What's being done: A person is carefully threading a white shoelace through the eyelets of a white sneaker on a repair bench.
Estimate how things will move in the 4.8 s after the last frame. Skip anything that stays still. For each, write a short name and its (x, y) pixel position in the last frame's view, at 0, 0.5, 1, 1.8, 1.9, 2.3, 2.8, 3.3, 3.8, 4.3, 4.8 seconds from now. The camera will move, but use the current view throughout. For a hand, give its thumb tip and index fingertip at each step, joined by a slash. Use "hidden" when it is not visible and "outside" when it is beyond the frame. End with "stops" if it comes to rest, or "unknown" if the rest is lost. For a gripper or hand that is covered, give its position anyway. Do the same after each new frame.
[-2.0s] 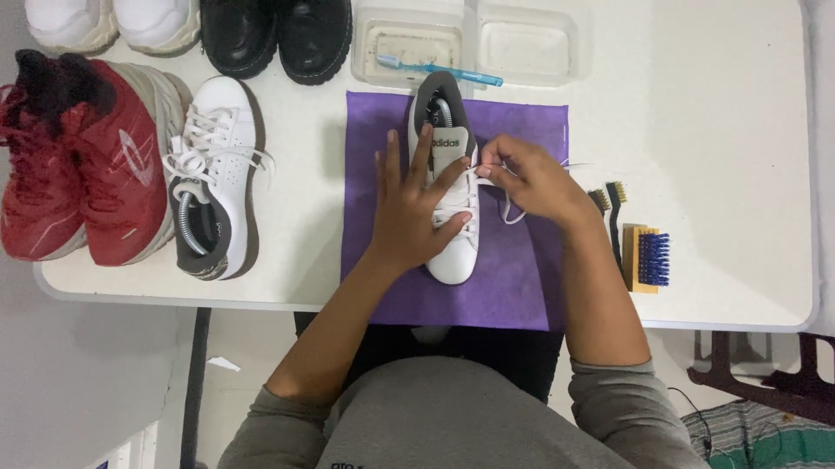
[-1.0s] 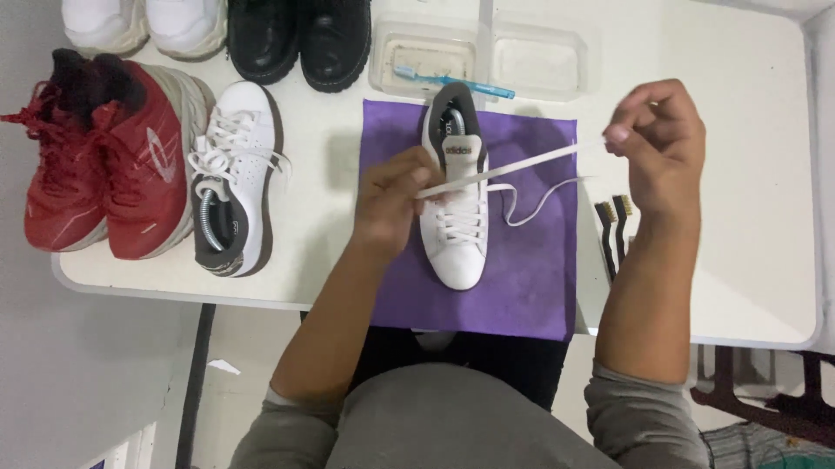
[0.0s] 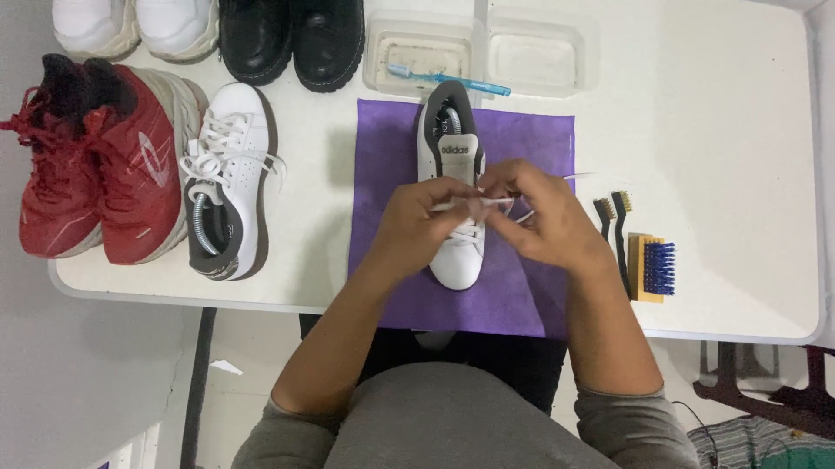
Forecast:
white shoelace: (472, 205) (474, 195) (485, 183) (486, 190) (487, 190) (490, 190) (492, 176) (491, 177) (487, 188) stops
left hand: (471, 199)/(480, 195) (460, 184)/(462, 188) (471, 169)/(472, 186) (473, 166)/(473, 192) (471, 168)/(472, 190) (481, 172)/(477, 190) (441, 186)/(454, 164) (482, 211)/(462, 141) (472, 200)/(467, 149) (465, 204)/(456, 155) (450, 199)/(455, 176)
right hand: (477, 209)/(485, 187) (477, 192)/(492, 165) (492, 187)/(488, 180) (488, 188)/(490, 176) (487, 188)/(489, 174) (503, 167)/(496, 169) (608, 144)/(616, 126) (559, 142)/(551, 146) (492, 174)/(492, 170) (489, 168)/(499, 163) (512, 189)/(512, 204)

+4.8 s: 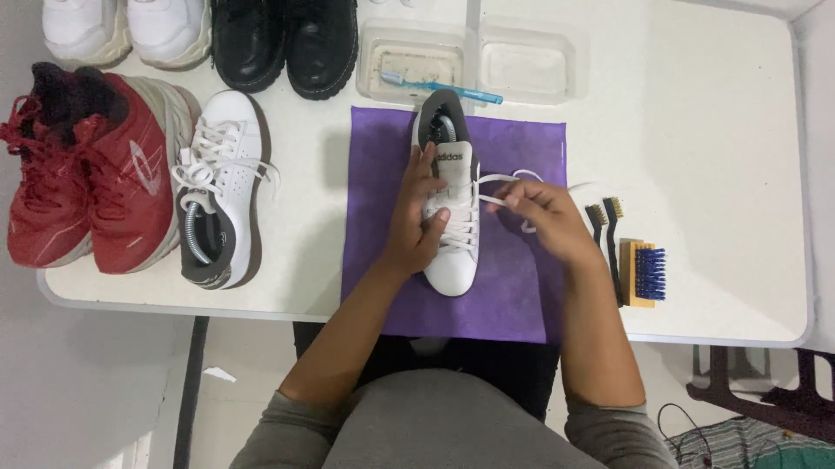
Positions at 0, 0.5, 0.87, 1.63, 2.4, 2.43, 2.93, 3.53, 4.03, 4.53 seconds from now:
white shoelace: (485, 197) (517, 190) (525, 182) (495, 191) (468, 199) (468, 199) (459, 203) (451, 203) (437, 191) (444, 198)
left hand: (445, 207)/(449, 184) (444, 209)/(446, 188) (445, 210)/(446, 188) (445, 208)/(447, 187) (445, 208)/(449, 195) (445, 208)/(449, 195) (434, 207)/(445, 194) (443, 188)/(441, 190) (295, 130)/(294, 126) (424, 183)/(416, 186)
right hand: (505, 197)/(505, 211) (657, 185)/(649, 181) (760, 109)/(779, 99) unknown

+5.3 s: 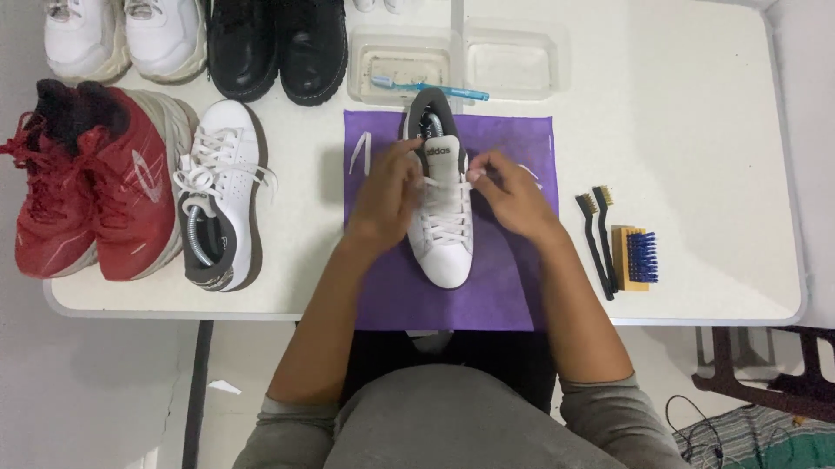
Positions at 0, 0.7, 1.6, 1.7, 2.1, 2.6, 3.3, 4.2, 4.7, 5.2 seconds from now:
white shoelace: (446, 190) (441, 189) (430, 199) (427, 203) (434, 207) (438, 193) (424, 198) stops
left hand: (414, 172)/(416, 168) (379, 172)/(388, 173) (400, 193)/(397, 172) (428, 204)/(417, 182) (439, 200)/(434, 176) (428, 185)/(415, 180) (408, 179)/(415, 182) stops
right hand: (475, 176)/(468, 168) (489, 164)/(486, 150) (434, 194)/(416, 164) (421, 205)/(405, 190) (441, 210)/(432, 200) (442, 184)/(438, 179) (434, 183)/(433, 183) (428, 179)/(422, 175) (436, 183)/(432, 181) (432, 176)/(431, 173)

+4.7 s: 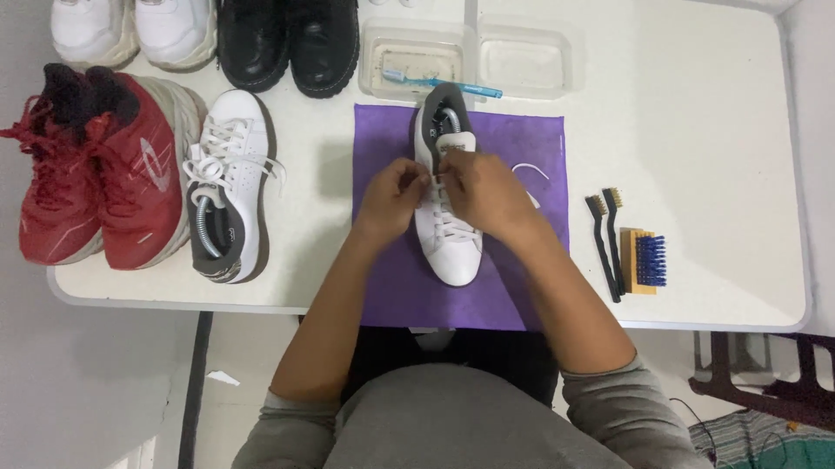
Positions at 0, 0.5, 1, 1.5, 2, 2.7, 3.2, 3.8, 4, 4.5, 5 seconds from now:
white shoelace: (441, 198) (437, 199) (431, 180) (436, 188) (439, 182) (452, 188) stops
left hand: (424, 175)/(427, 178) (419, 176)/(426, 178) (362, 165)/(369, 169) (409, 171)/(407, 164) (373, 168)/(386, 172) (421, 170)/(418, 171) (386, 171)/(393, 181) (382, 169)/(385, 181) (404, 182)/(408, 173) (418, 179)/(423, 172) (444, 196)/(429, 176)
right hand: (449, 179)/(444, 177) (445, 173)/(444, 170) (443, 176)/(455, 179) (448, 169)/(457, 188) (457, 170)/(452, 169) (482, 172)/(483, 169) (484, 167)/(487, 182) (487, 169)/(491, 183) (482, 169)/(483, 181) (482, 174)/(479, 176) (473, 207)/(480, 181)

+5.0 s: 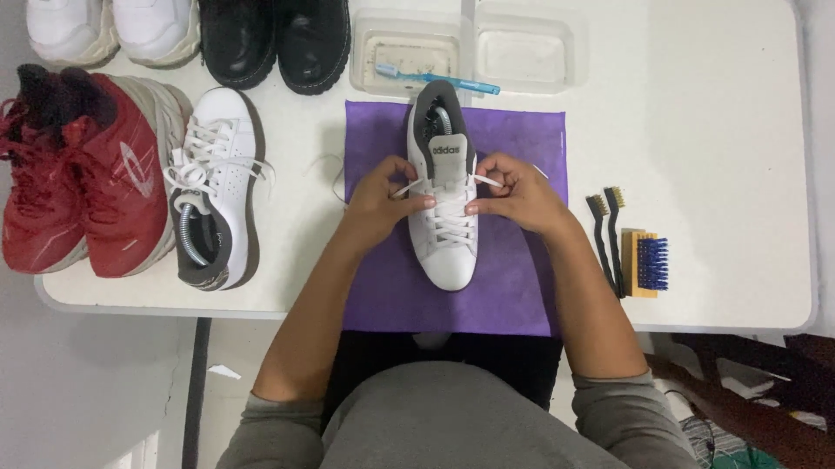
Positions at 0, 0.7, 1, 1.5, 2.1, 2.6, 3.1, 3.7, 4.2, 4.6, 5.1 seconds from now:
white shoelace: (447, 190) (448, 194) (445, 192) (441, 193) (446, 189) (434, 191) (408, 218) (397, 247) (428, 219) (447, 200) (441, 206)
left hand: (438, 200)/(422, 179) (429, 205)/(416, 192) (391, 182)/(401, 201) (332, 188)/(346, 201) (407, 181)/(416, 189) (344, 204)/(349, 198) (392, 227)/(406, 235) (365, 314)/(365, 313) (405, 231)/(412, 210) (430, 201)/(436, 180) (433, 200)/(438, 185)
right hand: (469, 211)/(476, 182) (472, 219)/(479, 184) (482, 179)/(480, 179) (494, 172)/(492, 182) (477, 175)/(477, 183) (481, 171)/(481, 179) (401, 219)/(404, 195) (410, 232)/(406, 221) (440, 204)/(449, 193) (470, 171)/(478, 164) (448, 204)/(446, 205)

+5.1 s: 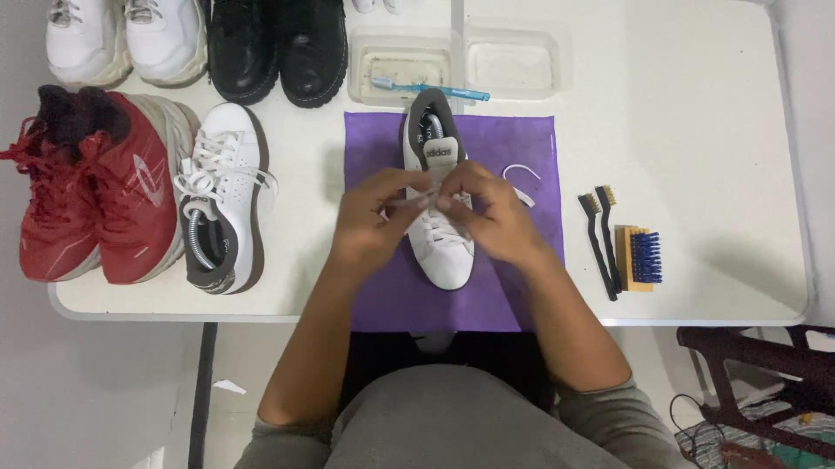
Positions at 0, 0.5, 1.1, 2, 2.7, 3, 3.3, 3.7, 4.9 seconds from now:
white shoelace: (434, 201) (442, 191) (445, 180) (460, 177) (459, 192) (465, 191) (462, 190) (458, 197) (467, 181)
left hand: (426, 194)/(430, 180) (429, 188)/(432, 185) (440, 170)/(439, 173) (443, 171)/(444, 173) (439, 170)/(439, 186) (449, 162)/(444, 184) (453, 156)/(443, 180) (456, 166)/(442, 182) (449, 162)/(450, 166)
right hand: (441, 199)/(439, 200) (451, 184)/(455, 184) (463, 161)/(468, 165) (474, 159)/(469, 158) (468, 168)/(463, 152) (465, 179)/(466, 173) (469, 176)/(466, 173) (457, 175)/(465, 163) (473, 163)/(464, 166)

